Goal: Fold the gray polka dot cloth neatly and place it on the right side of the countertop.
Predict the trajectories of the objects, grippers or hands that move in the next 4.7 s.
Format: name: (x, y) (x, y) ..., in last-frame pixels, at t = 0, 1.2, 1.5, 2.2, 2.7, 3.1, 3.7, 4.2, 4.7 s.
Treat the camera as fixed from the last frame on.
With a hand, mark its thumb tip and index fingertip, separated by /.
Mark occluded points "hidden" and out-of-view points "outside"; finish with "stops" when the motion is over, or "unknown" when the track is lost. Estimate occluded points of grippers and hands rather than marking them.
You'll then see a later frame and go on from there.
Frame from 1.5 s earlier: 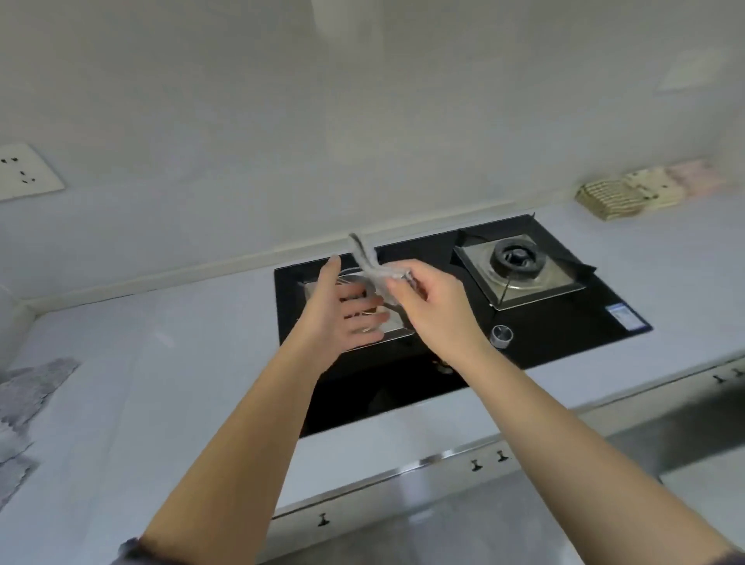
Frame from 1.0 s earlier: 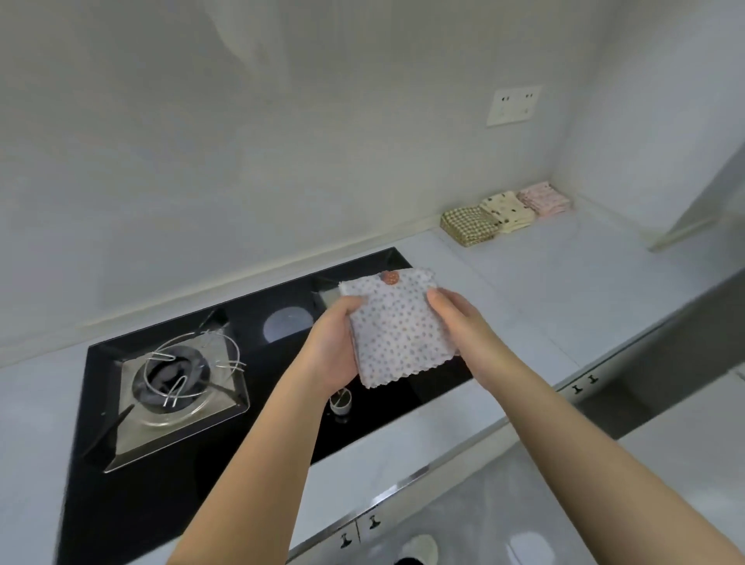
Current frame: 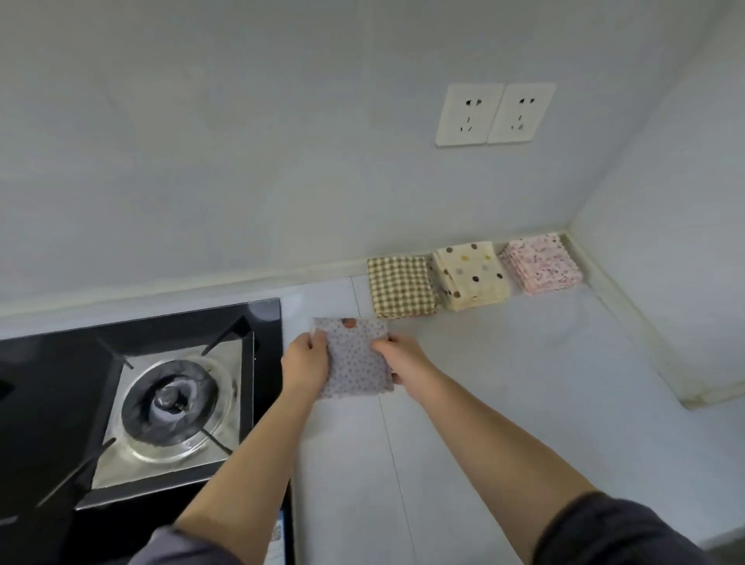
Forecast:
gray polka dot cloth: (353, 356) (327, 295) (331, 301) (331, 301) (331, 301) hidden hidden hidden hidden
left hand: (316, 330)/(321, 353) (321, 317)/(314, 297) (316, 370)/(313, 349) outside outside outside outside outside outside
right hand: (372, 345)/(366, 346) (347, 322)/(341, 295) (358, 359)/(355, 337) outside outside outside outside outside outside

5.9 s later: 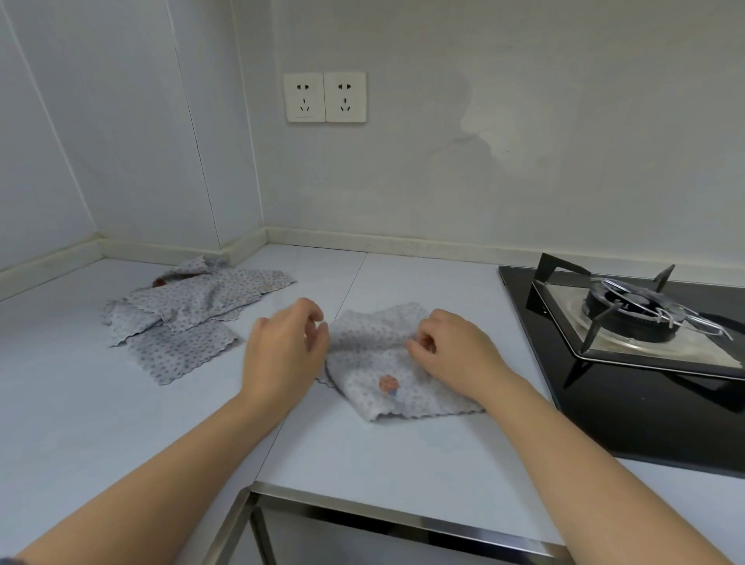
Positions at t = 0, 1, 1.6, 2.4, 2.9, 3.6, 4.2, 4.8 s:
gray polka dot cloth: (384, 362) (402, 340) (403, 332) (387, 326) (374, 314) (370, 358) stops
left hand: (318, 326)/(318, 323) (336, 343)/(342, 349) (353, 363)/(357, 360) (317, 348)/(324, 351) (276, 306)/(286, 298) (282, 326)/(275, 341) (274, 319)/(270, 331) (292, 315)/(283, 304)
right hand: (408, 338)/(425, 355) (416, 350)/(420, 315) (391, 355)/(407, 324) (402, 360)/(385, 320) (451, 311)/(435, 315) (447, 315)/(446, 337) (441, 315)/(439, 332) (439, 311)/(443, 293)

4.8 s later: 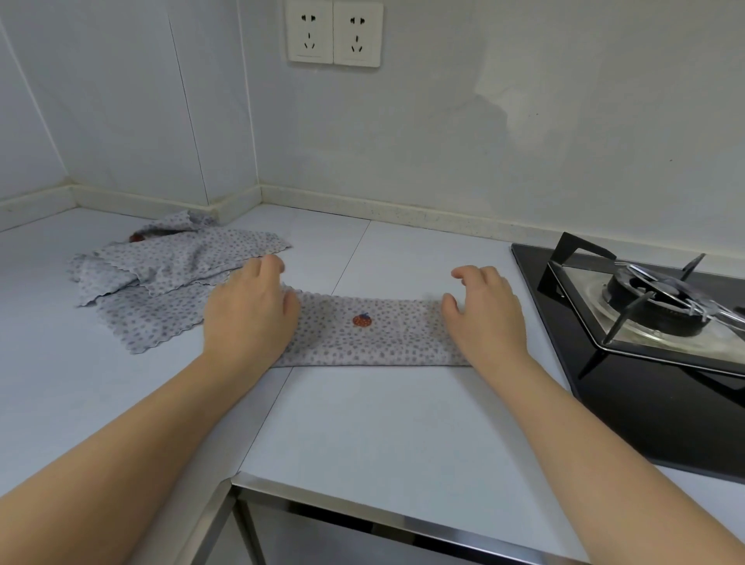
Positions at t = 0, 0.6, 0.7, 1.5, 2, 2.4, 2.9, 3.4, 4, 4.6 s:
gray polka dot cloth: (367, 332) (359, 359) (369, 346) (383, 337) (387, 343) (389, 345) (385, 339) (381, 318) (370, 305) (367, 314)
left hand: (286, 283)/(276, 270) (325, 287)/(319, 298) (318, 295)/(318, 307) (354, 323)/(347, 339) (361, 356)/(370, 322) (364, 359)/(369, 322) (352, 280)/(363, 299) (352, 271)/(335, 285) (315, 269)/(306, 255) (324, 275)/(337, 269)
right hand: (451, 288)/(456, 269) (428, 307)/(409, 292) (436, 308)/(414, 285) (420, 342)/(387, 302) (424, 308)/(424, 280) (419, 306)/(406, 298) (420, 294)/(415, 270) (419, 281)/(423, 265) (407, 304)/(404, 301) (408, 296)/(416, 278)

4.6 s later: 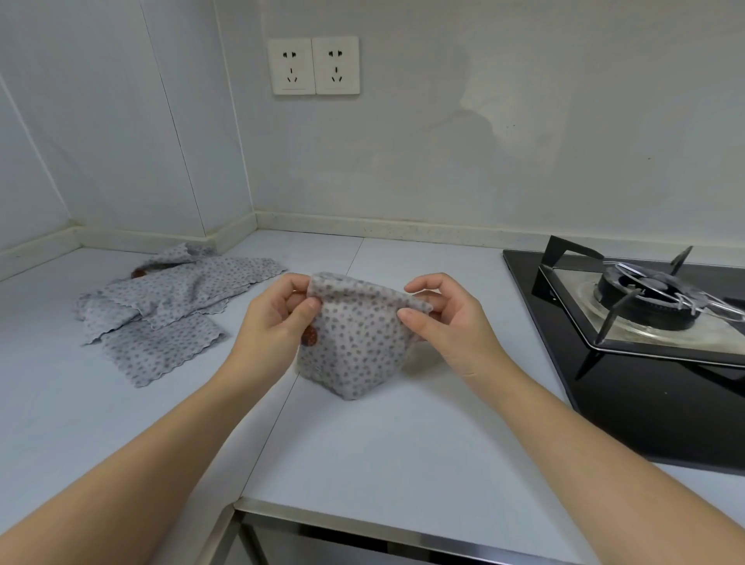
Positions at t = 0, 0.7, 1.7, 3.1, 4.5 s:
gray polka dot cloth: (359, 333) (359, 335) (377, 329) (371, 350) outside
left hand: (315, 298)/(327, 292) (327, 303)/(327, 299) (340, 308)/(327, 314) (318, 291)/(321, 323) outside
right hand: (397, 312)/(403, 295) (395, 314)/(398, 302) (414, 297)/(414, 295) (404, 302)/(407, 334) outside

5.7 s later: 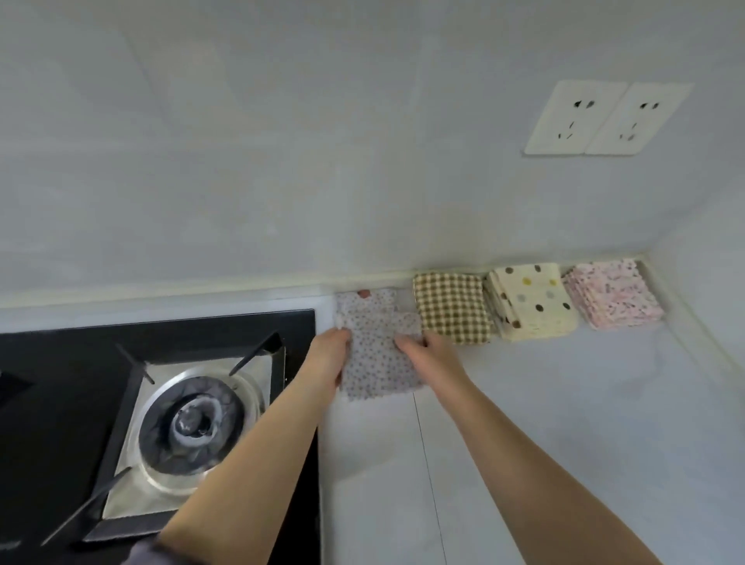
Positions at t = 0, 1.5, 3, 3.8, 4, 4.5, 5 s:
gray polka dot cloth: (380, 353) (335, 357) hidden hidden hidden hidden hidden
left hand: (348, 333)/(361, 340) (217, 484)/(217, 444) outside outside outside outside unknown
right hand: (395, 334)/(396, 343) (281, 458)/(289, 399) outside outside outside outside outside

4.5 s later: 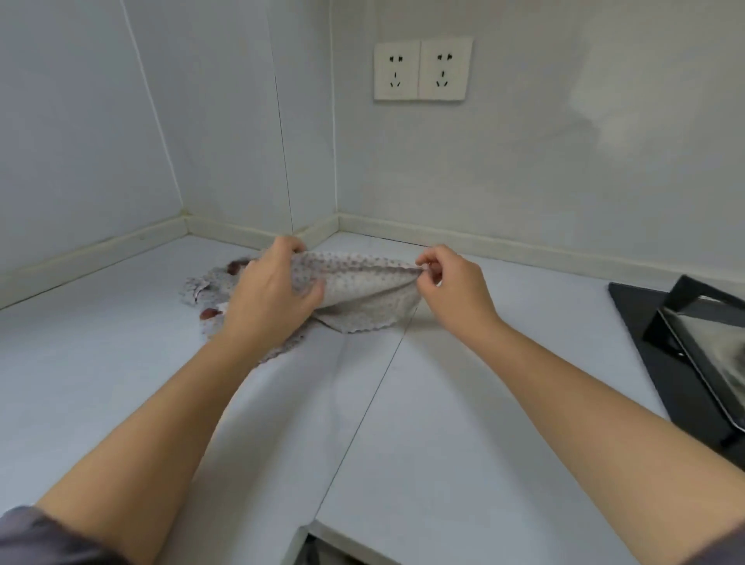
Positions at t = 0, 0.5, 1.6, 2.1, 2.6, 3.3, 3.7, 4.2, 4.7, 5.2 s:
gray polka dot cloth: (355, 289) (471, 362) (462, 375) (479, 378) (477, 357) (482, 351) (483, 396) (470, 411) (463, 413) (479, 397)
left hand: (320, 273)/(302, 250) (302, 229)/(314, 266) (422, 360)/(406, 329) (458, 417)/(431, 400) (423, 379)/(428, 357) (389, 326)/(388, 338) (384, 316)/(368, 342) (373, 338)/(359, 352) (369, 360)/(364, 360) (379, 342)/(375, 341)
right hand: (426, 272)/(417, 269) (605, 227)/(633, 255) (511, 376)/(486, 358) (496, 387)/(495, 374) (553, 375)/(515, 341) (571, 341)/(560, 341) (563, 327)/(560, 331) (553, 359)/(561, 376) (538, 367)/(543, 371) (561, 365)/(568, 371)

